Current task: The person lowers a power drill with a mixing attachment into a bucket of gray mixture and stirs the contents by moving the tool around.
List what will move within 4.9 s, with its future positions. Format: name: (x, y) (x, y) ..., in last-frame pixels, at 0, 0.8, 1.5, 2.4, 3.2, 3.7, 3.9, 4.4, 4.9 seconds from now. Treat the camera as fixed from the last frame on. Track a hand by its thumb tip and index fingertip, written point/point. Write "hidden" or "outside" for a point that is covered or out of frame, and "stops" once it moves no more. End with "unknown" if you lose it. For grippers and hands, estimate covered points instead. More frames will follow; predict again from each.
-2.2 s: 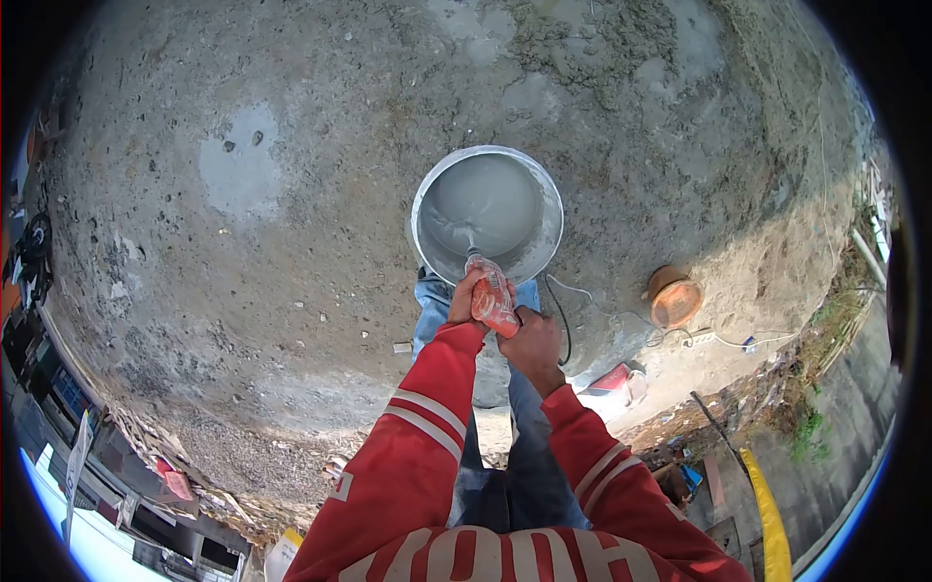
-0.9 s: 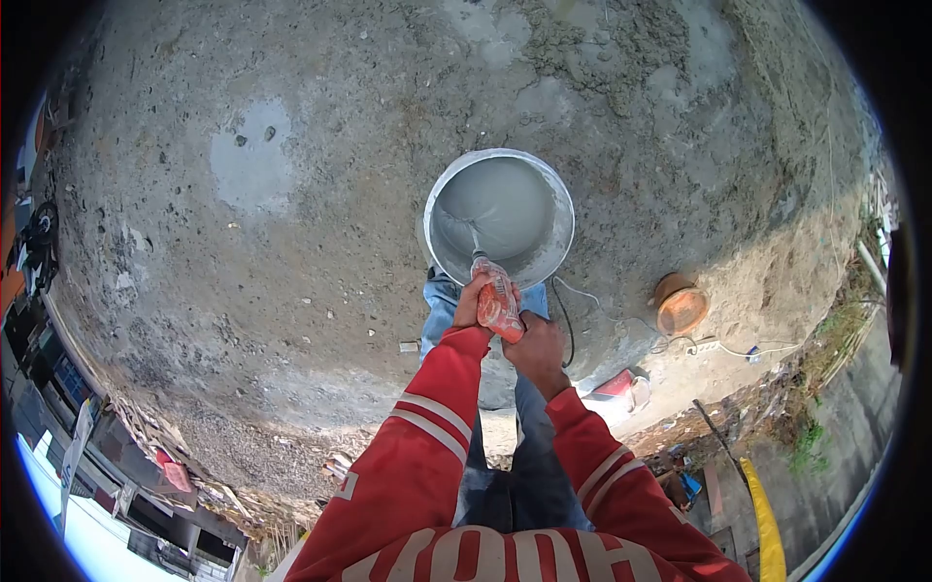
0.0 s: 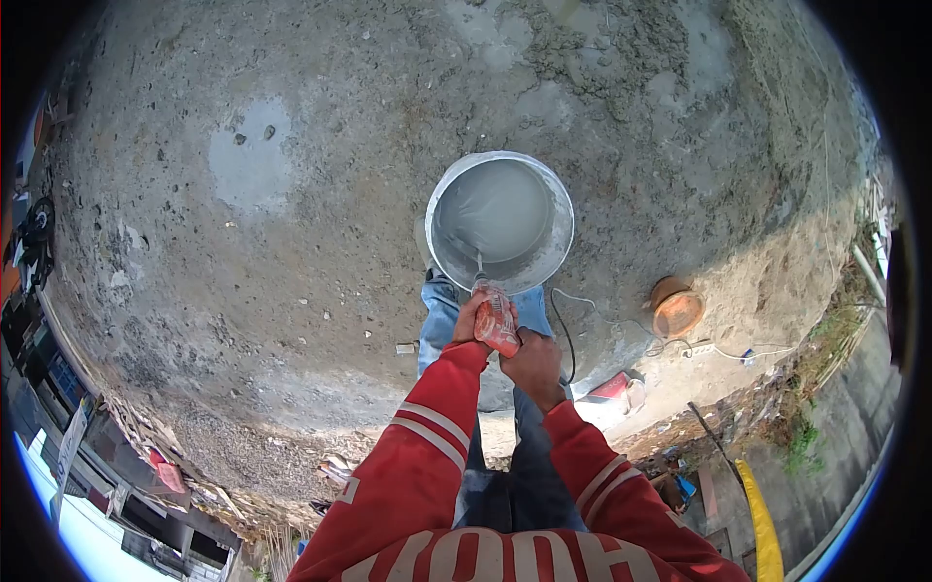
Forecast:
orange power drill with mixing attachment: (494, 317) (513, 322) (506, 322) (488, 326) (489, 327) (489, 328) (487, 328) (487, 326) (510, 320)
left hand: (485, 290)/(501, 293) (506, 296)/(518, 297) (502, 295)/(513, 298) (483, 306)/(496, 303) (484, 306)/(500, 305) (486, 308)/(499, 304) (484, 308)/(498, 305) (485, 305)/(497, 303) (504, 297)/(521, 302)
right hand: (508, 344)/(517, 340) (525, 352)/(537, 346) (519, 351)/(531, 344) (507, 357)/(515, 345) (499, 360)/(511, 348) (498, 361)/(511, 352) (496, 361)/(509, 351) (497, 357)/(510, 349) (524, 349)/(536, 342)

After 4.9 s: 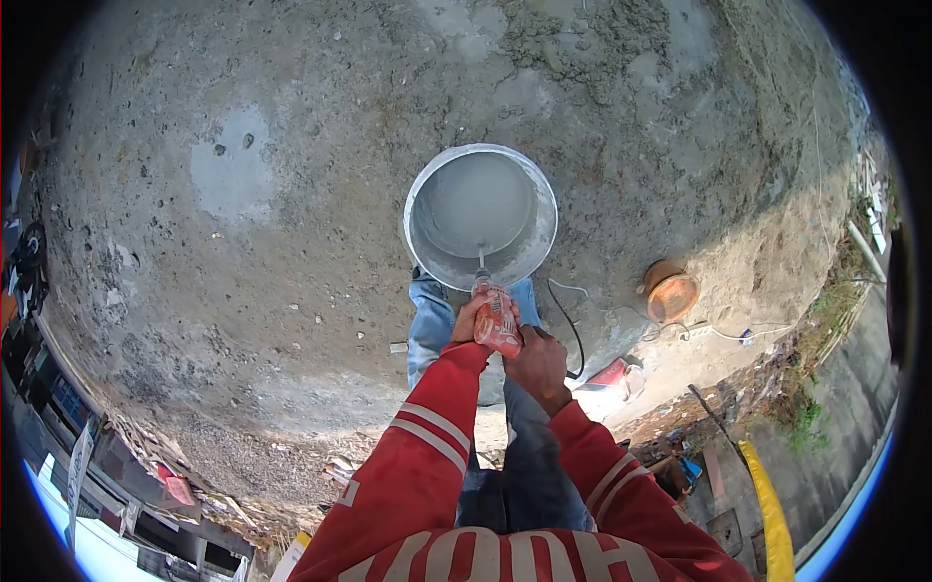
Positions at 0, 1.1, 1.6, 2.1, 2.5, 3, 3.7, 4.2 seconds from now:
orange power drill with mixing attachment: (495, 317) (511, 315) (524, 302) (509, 262) (487, 268) (478, 273) (476, 286) (469, 295)
left hand: (488, 294)/(506, 298) (510, 291)/(520, 294) (524, 275)/(534, 280) (499, 234)/(514, 233) (477, 242)/(496, 240) (469, 249)/(486, 247) (470, 260)/(480, 259) (463, 273)/(474, 270)
right hand: (510, 346)/(523, 339) (522, 347)/(535, 340) (535, 334)/(547, 327) (518, 296)/(536, 280) (505, 304)/(517, 286) (496, 310)/(507, 293) (492, 320)/(501, 307) (485, 327)/(495, 318)

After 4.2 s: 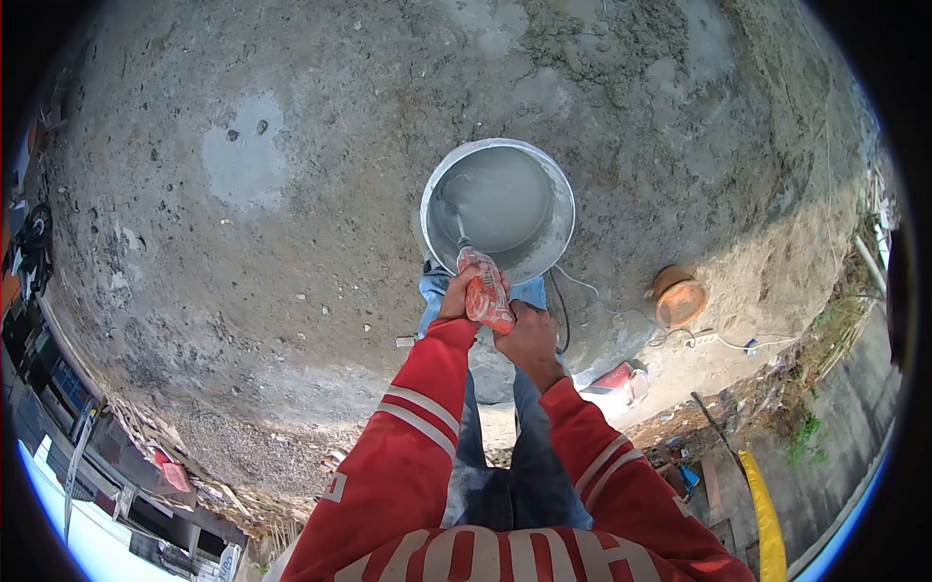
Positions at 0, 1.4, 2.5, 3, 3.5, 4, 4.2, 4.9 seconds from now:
orange power drill with mixing attachment: (485, 290) (520, 303) (533, 303) (539, 297) (542, 301) (545, 301) (546, 300) (562, 281)
left hand: (480, 267)/(491, 264) (518, 277)/(520, 276) (529, 274)/(532, 274) (538, 270)/(539, 269) (541, 274)/(541, 273) (545, 275)/(545, 273) (545, 275)/(544, 273) (561, 251)/(562, 252)
right hand: (501, 323)/(510, 314) (531, 337)/(541, 333) (541, 334)/(550, 329) (547, 329)/(556, 326) (551, 333)/(562, 327) (554, 334)/(564, 329) (554, 333)/(565, 327) (570, 313)/(580, 307)

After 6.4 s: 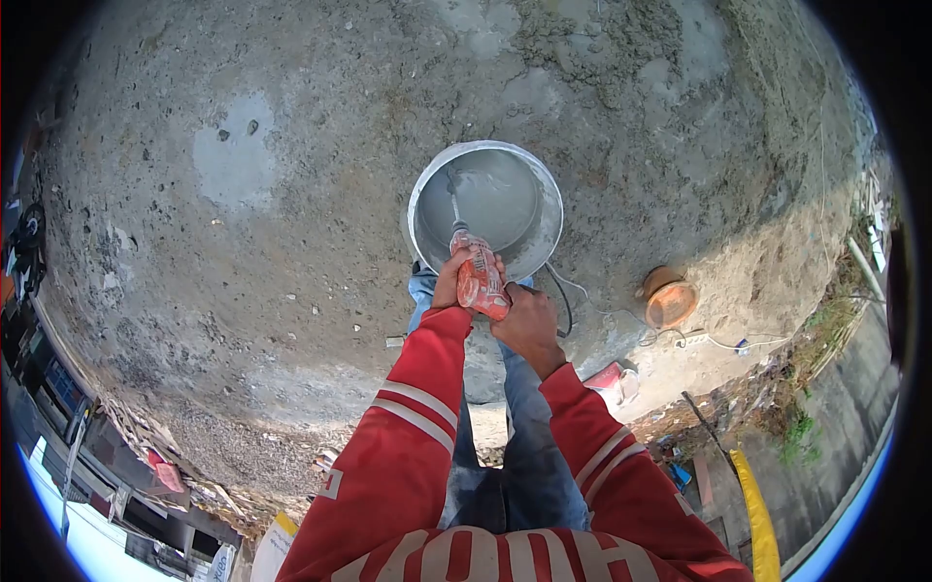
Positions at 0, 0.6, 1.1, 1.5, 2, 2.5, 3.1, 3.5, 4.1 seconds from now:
orange power drill with mixing attachment: (479, 275) (470, 282) (479, 307) (503, 316) (487, 312) (477, 305) (475, 298) (476, 300) (505, 317)
left hand: (470, 247)/(488, 249) (462, 255)/(476, 257) (465, 282)/(485, 282) (498, 290)/(506, 289) (482, 285)/(492, 286) (474, 282)/(479, 279) (469, 272)/(476, 271) (472, 275)/(473, 274) (500, 290)/(511, 291)
right hand: (494, 311)/(507, 297) (489, 316)/(499, 304) (495, 338)/(506, 327) (517, 344)/(529, 338) (502, 344)/(514, 336) (492, 340)/(504, 329) (491, 330)/(502, 322) (492, 332)/(504, 324) (516, 344)/(529, 339)

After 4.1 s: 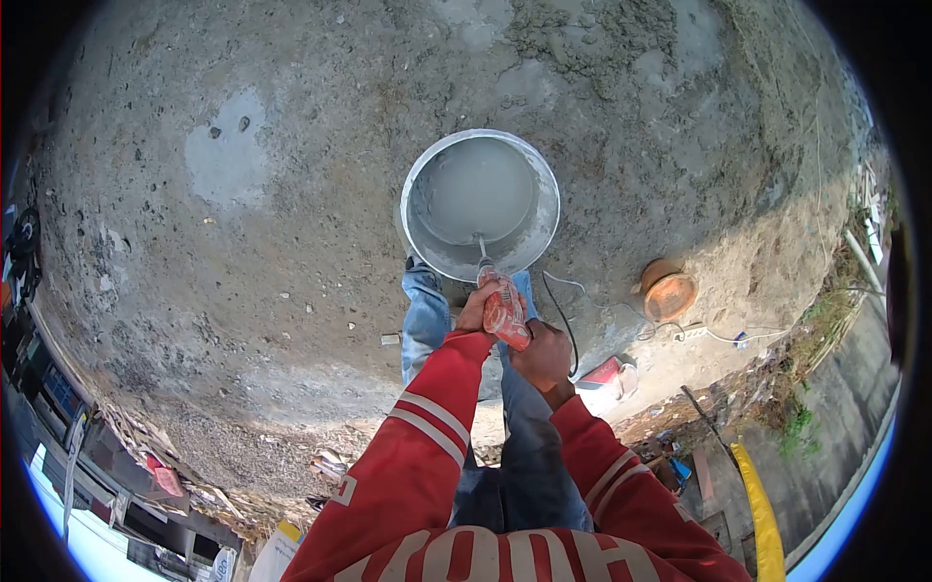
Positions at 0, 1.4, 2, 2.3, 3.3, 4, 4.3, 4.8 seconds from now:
orange power drill with mixing attachment: (502, 308) (535, 244) (509, 252) (516, 252) (492, 259) (511, 283) (508, 286) (487, 281)
left hand: (497, 281)/(508, 282) (522, 211)/(541, 214) (503, 221)/(513, 223) (515, 223)/(521, 225) (490, 230)/(498, 233) (512, 253)/(513, 254) (505, 255)/(509, 257) (481, 251)/(487, 251)
right hand: (515, 337)/(527, 331) (559, 271)/(567, 256) (523, 288)/(534, 281) (526, 288)/(537, 283) (502, 297)/(512, 288) (521, 317)/(530, 314) (520, 323)/(528, 322) (498, 315)/(510, 309)

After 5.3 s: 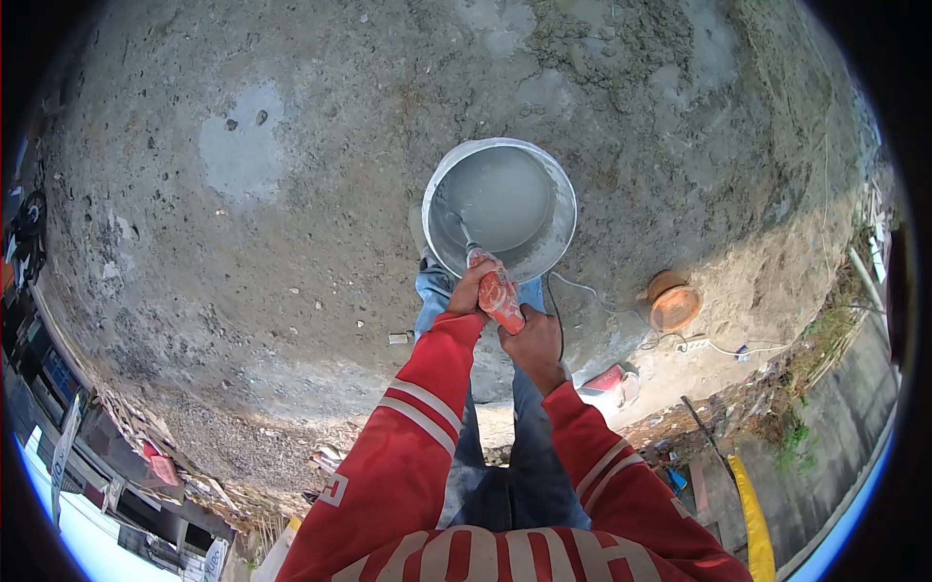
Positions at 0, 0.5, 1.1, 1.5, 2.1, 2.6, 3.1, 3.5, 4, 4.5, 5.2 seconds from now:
orange power drill with mixing attachment: (495, 290) (514, 304) (532, 307) (533, 308) (530, 320) (533, 326) (564, 316) (574, 301) (548, 278) (521, 269) (510, 277)
left hand: (491, 260)/(495, 259) (511, 274)/(514, 274) (531, 275)/(534, 277) (528, 279)/(534, 279) (522, 300)/(538, 297) (526, 307)/(541, 305) (559, 297)/(570, 292) (568, 281)/(578, 278) (543, 257)/(555, 253) (519, 241)/(527, 244) (507, 250)/(514, 254)
right hand: (507, 323)/(518, 320) (522, 334)/(533, 331) (542, 337)/(552, 333) (542, 338)/(553, 334) (544, 348)/(556, 341) (546, 360)/(558, 345) (578, 349)/(588, 337) (584, 330)/(598, 321) (564, 312)/(575, 297) (531, 309)/(542, 299) (520, 313)/(530, 308)

